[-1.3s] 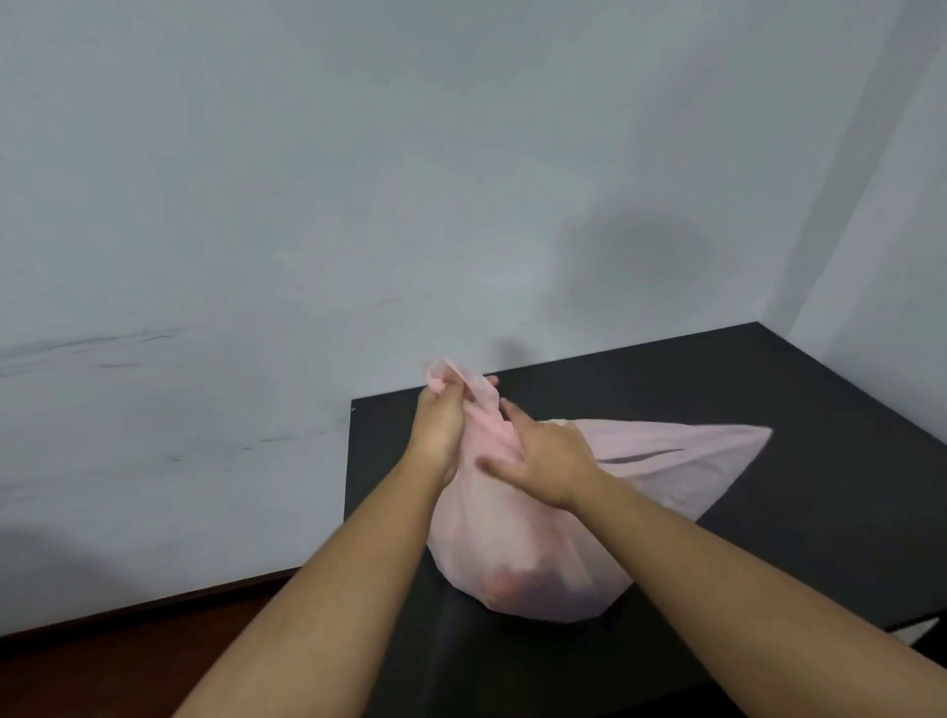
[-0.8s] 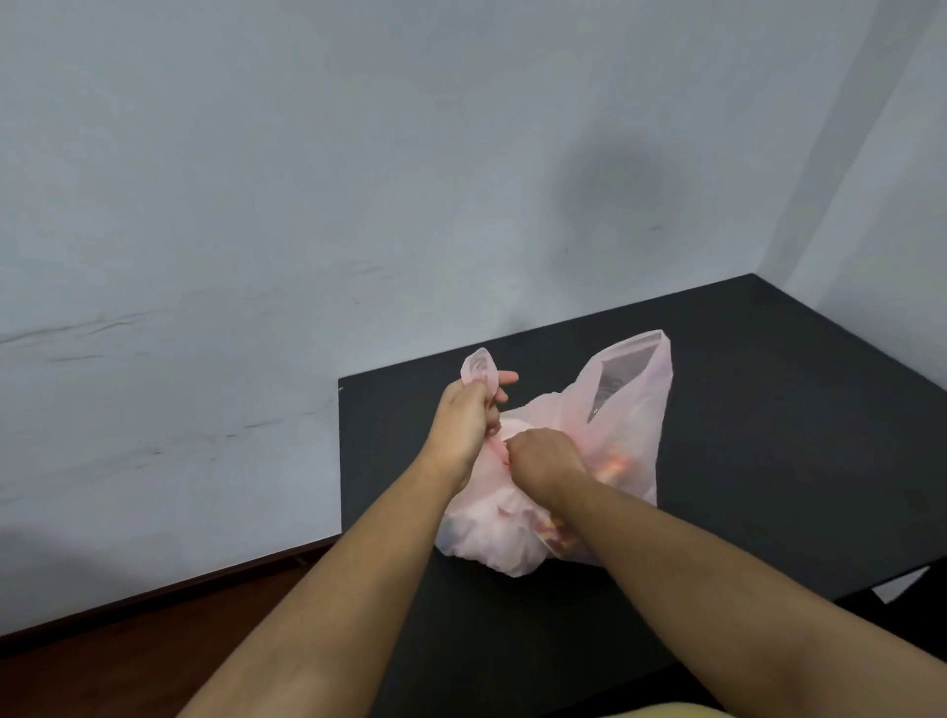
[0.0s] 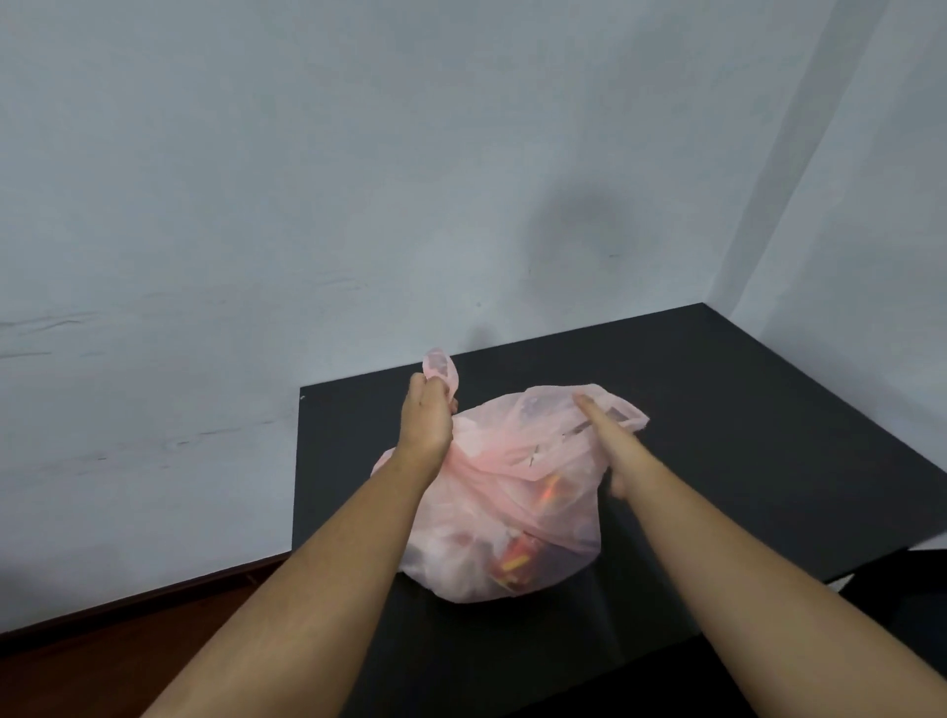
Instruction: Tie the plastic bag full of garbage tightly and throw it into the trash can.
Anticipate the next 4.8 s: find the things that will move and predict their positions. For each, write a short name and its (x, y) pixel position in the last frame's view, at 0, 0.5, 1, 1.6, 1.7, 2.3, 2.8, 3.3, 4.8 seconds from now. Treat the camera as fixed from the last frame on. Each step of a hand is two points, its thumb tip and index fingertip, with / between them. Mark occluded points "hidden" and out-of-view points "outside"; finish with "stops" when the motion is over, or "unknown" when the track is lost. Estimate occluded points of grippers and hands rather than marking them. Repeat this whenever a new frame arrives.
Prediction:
pink plastic garbage bag: (511, 496) (483, 509) (482, 519) (487, 516) (488, 517) (485, 522) (480, 528) (489, 519) (556, 514)
left hand: (437, 384)/(446, 391) (455, 382)/(438, 411) (502, 381)/(521, 407) (512, 394)/(522, 410) (492, 382)/(511, 386) (485, 429)/(489, 426) (492, 431)/(498, 420) (483, 453)/(481, 464) (587, 444)/(546, 407)
right hand: (564, 387)/(576, 425) (522, 393)/(523, 408) (505, 409)/(478, 402) (504, 416)/(491, 432) (491, 424)/(483, 442) (515, 427)/(518, 442) (504, 416)/(492, 397) (547, 423)/(538, 421) (525, 376)/(535, 382)

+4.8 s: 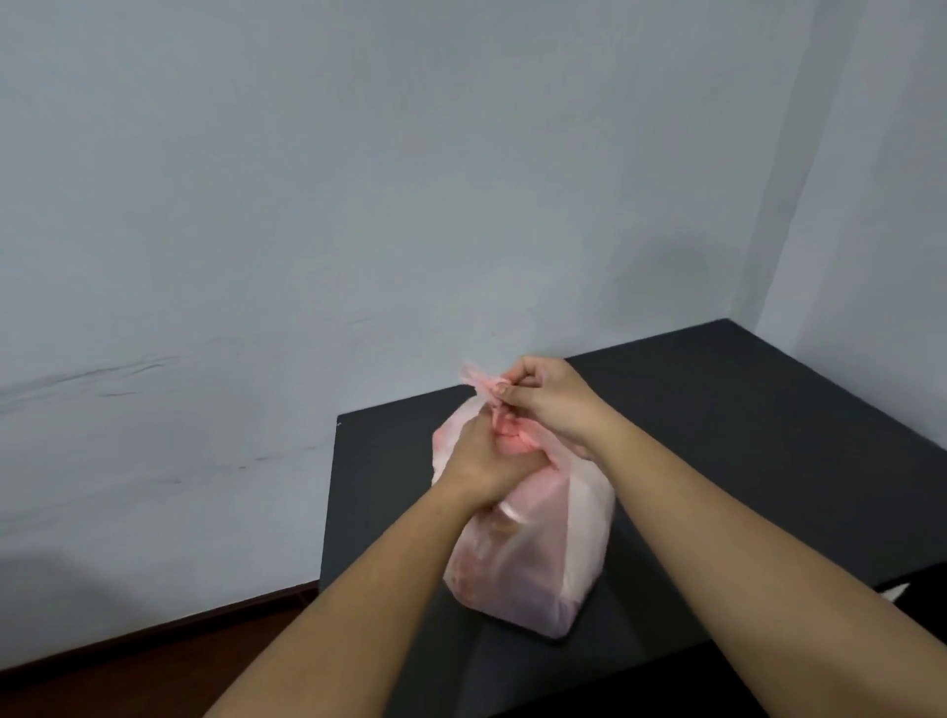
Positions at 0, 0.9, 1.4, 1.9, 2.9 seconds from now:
pink plastic garbage bag: (525, 511) (569, 338) hidden hidden outside
left hand: (553, 449)/(525, 419) (514, 304)/(534, 303) unknown
right hand: (494, 390)/(500, 394) (678, 320)/(623, 324) unknown

